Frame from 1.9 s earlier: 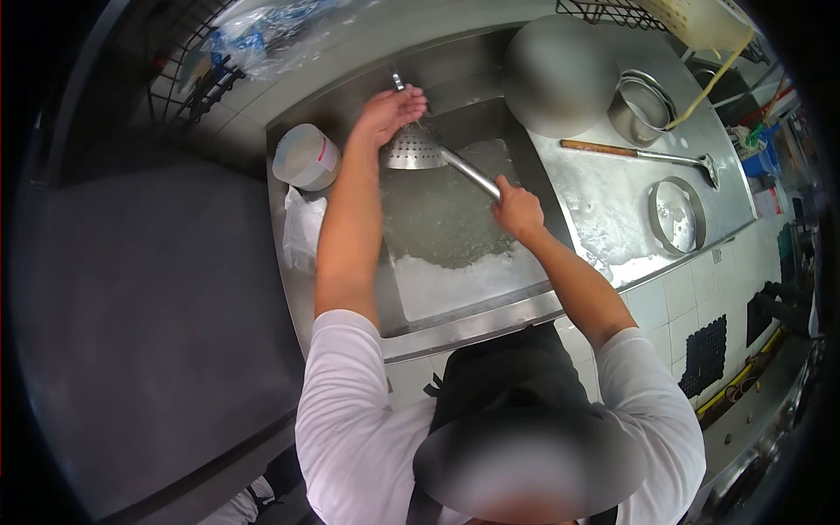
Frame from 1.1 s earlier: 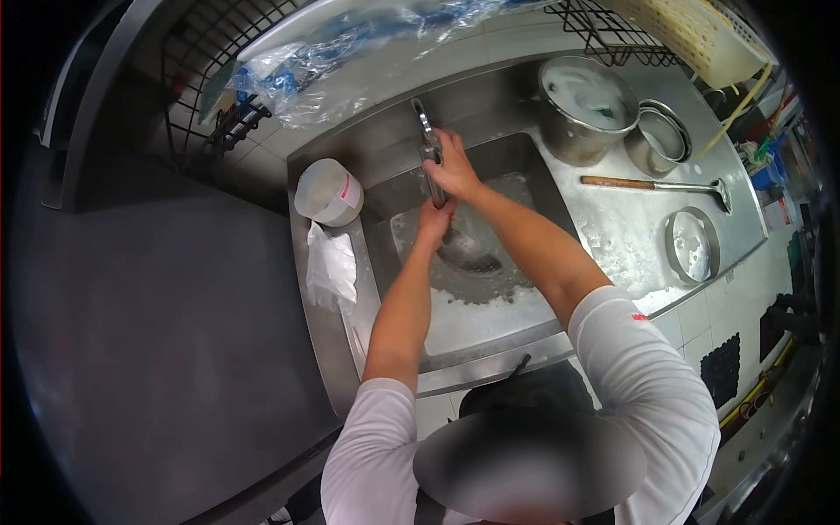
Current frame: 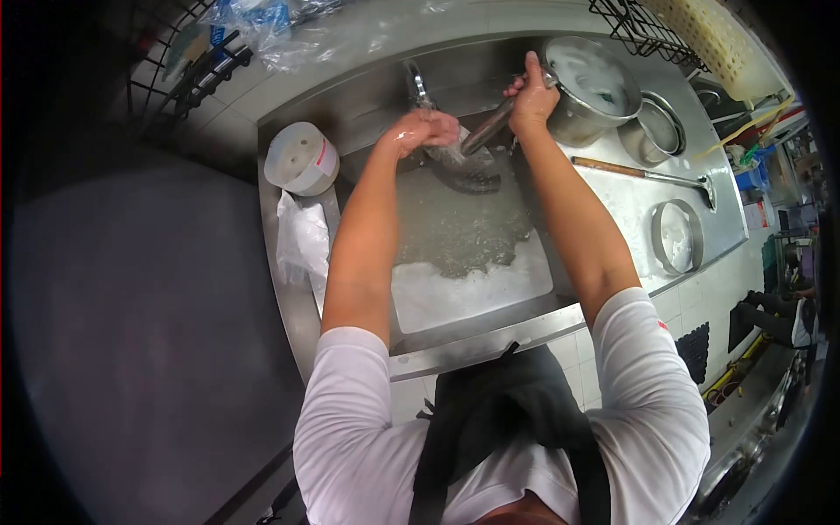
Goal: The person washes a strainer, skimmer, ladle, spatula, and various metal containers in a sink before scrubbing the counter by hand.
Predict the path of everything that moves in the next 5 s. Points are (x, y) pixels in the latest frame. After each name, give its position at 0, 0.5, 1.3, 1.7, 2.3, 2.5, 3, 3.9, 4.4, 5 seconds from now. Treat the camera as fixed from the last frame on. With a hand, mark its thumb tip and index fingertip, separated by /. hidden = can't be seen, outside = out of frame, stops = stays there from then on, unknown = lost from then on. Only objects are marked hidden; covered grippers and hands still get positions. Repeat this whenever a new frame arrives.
perforated steel strainer with handle: (467, 155) (495, 172) (701, 471) outside outside outside hidden hidden hidden hidden
long steel spatula with wooden handle: (650, 175) (650, 175) (650, 175) (650, 175) (650, 175) (650, 175) (650, 175) (650, 177) (590, 186) (722, 227)
left hand: (451, 120)/(455, 122) (418, 140)/(425, 143) (716, 432)/(719, 428) (693, 470)/(693, 457) (684, 419)/(679, 407) (681, 426)/(677, 420) (657, 374)/(652, 366) (630, 181)/(625, 171) (535, 248)/(534, 241) (547, 265)/(538, 243)
right hand: (529, 54)/(527, 73) (632, 149)/(621, 158) (674, 479)/(683, 468) outside outside outside (646, 458)/(647, 451) (563, 454)/(556, 456) (689, 268)/(694, 246) (811, 319)/(756, 295)

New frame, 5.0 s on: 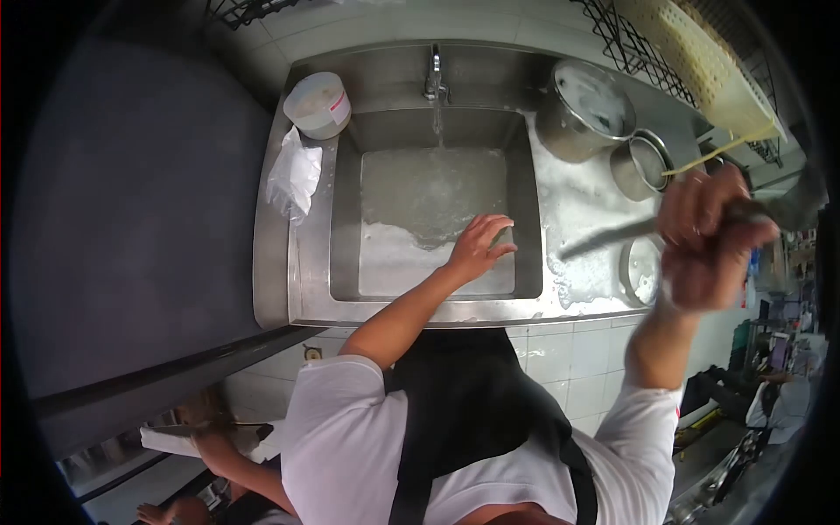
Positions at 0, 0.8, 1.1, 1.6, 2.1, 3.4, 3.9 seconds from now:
long steel spatula with wooden handle: (682, 220) (458, 136) (451, 134) (455, 132) (451, 140) (522, 185) (515, 181)
left hand: (513, 246)/(509, 223) (433, 105)/(434, 95) (434, 93)/(431, 82) (407, 86)/(416, 92) (442, 85)/(432, 97) (432, 91)/(435, 91) (429, 95)/(431, 91)
right hand: (764, 233)/(699, 226) (449, 129)/(460, 140) (442, 133)/(454, 143) (450, 132)/(464, 141) (447, 142)/(463, 149) (459, 151)/(476, 154) (453, 151)/(470, 155)

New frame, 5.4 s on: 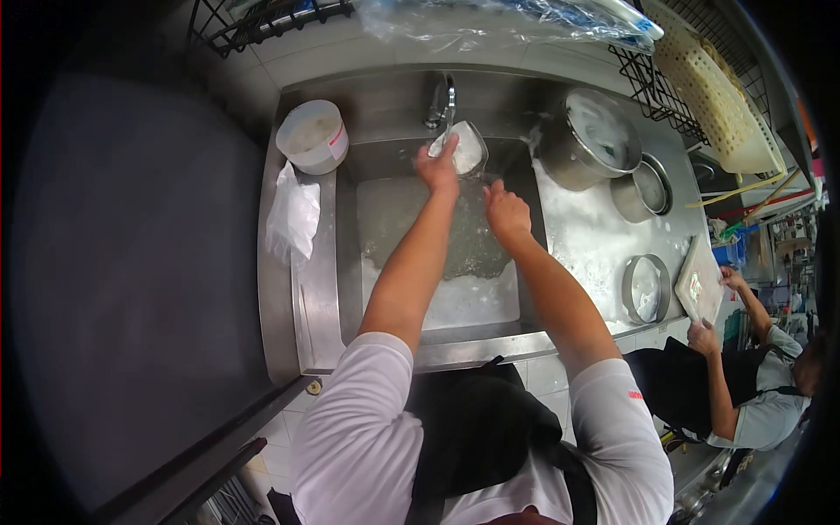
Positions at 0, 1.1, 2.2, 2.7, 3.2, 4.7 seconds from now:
long steel spatula with wooden handle: (486, 181) (506, 170) (535, 224) (483, 166) (473, 173) (467, 165)
left hand: (447, 137)/(438, 141) (444, 142)/(446, 136) (436, 147)/(435, 143) (470, 141)/(480, 146) (447, 133)/(454, 141) (438, 136)/(451, 133)
right hand: (484, 190)/(497, 194) (508, 177)/(519, 179) (496, 179)/(501, 178) (477, 168)/(492, 167) (467, 178)/(477, 183) (467, 171)/(473, 173)

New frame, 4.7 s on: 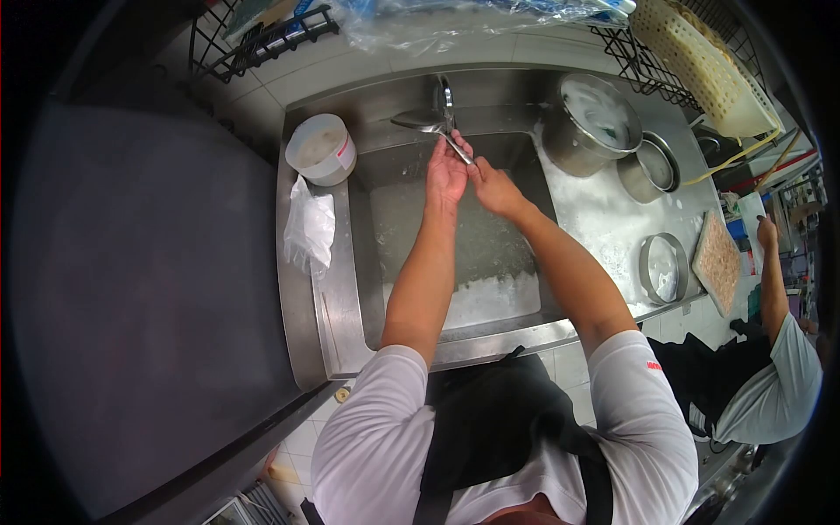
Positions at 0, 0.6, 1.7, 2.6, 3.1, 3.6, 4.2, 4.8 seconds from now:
long steel spatula with wooden handle: (470, 161) (467, 163) (464, 137) (409, 134) (506, 172) (572, 239) (565, 243) (557, 257)
left hand: (440, 137)/(451, 132) (431, 132)/(449, 135) (385, 82)/(396, 85) (320, 85)/(335, 87) (393, 94)/(419, 99) (439, 127)/(450, 134) (466, 119)/(464, 126) (439, 137)/(433, 143)
right hand: (471, 168)/(477, 169) (467, 170)/(477, 171) (424, 129)/(436, 128) (422, 156)/(428, 148) (514, 191)/(528, 187) (577, 262)/(588, 253) (579, 265)/(583, 259) (565, 290)/(574, 289)

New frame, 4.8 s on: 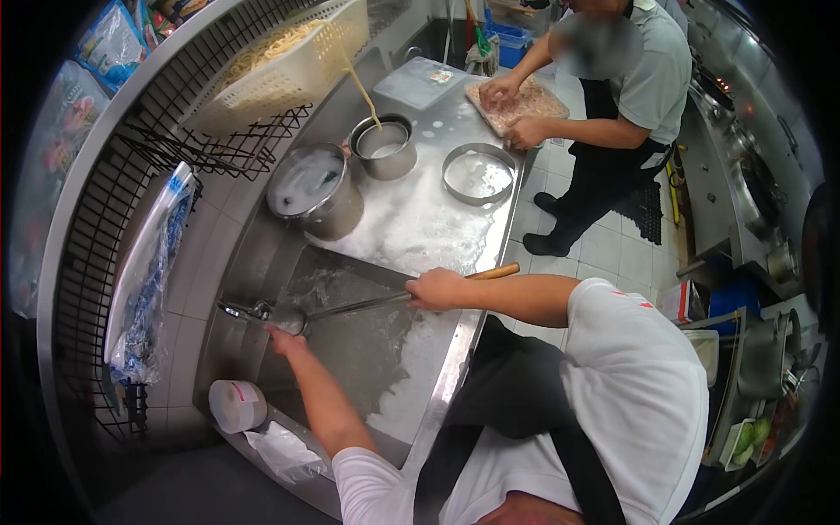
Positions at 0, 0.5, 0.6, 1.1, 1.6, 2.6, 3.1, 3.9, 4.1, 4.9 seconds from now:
long steel spatula with wooden handle: (383, 299) (387, 296) (387, 297) (378, 297) (352, 318) (319, 400) (324, 416) (342, 408) (356, 425) (542, 320)
left hand: (266, 323)/(272, 327) (255, 312)/(260, 308) (253, 314)/(260, 310) (242, 311)/(249, 301) (259, 329)/(267, 319) (319, 386)/(312, 394) (316, 401)/(319, 408) (327, 395)/(331, 404) (350, 417)/(347, 423) (551, 332)/(554, 320)
right hand: (414, 306)/(422, 293) (419, 301)/(422, 290) (420, 301)/(421, 290) (415, 306)/(418, 294) (405, 319)/(424, 305) (278, 313)/(271, 286) (257, 314)/(260, 324) (274, 303)/(279, 306) (294, 318)/(295, 316) (547, 320)/(554, 316)

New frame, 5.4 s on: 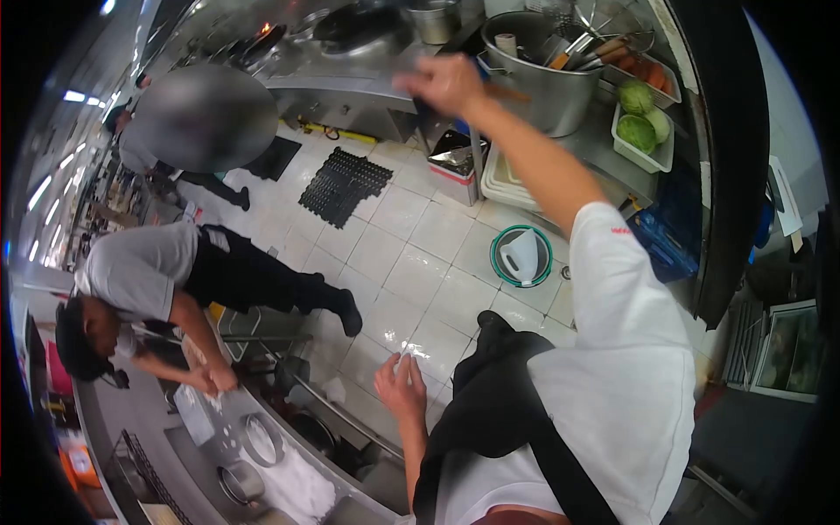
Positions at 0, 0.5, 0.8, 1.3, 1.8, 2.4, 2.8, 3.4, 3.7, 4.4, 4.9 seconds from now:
long steel spatula with wooden handle: (440, 84) (561, 4) (579, 34) (574, 55) hidden hidden hidden hidden hidden hidden hidden
round shallow metal ring sieve: (261, 440) (261, 440) (261, 440) (261, 440) (276, 446) outside outside outside stops
left hand: (412, 364)/(407, 359) (402, 347)/(398, 346) (405, 388)/(404, 389) (341, 447)/(342, 448) (295, 462)/(289, 465) outside outside outside stops
right hand: (395, 89)/(434, 83) (548, 17)/(555, 14) (573, 46)/(583, 51) (567, 71)/(577, 74) (497, 308)/(499, 306) (312, 522)/(313, 518) outside outside outside outside outside

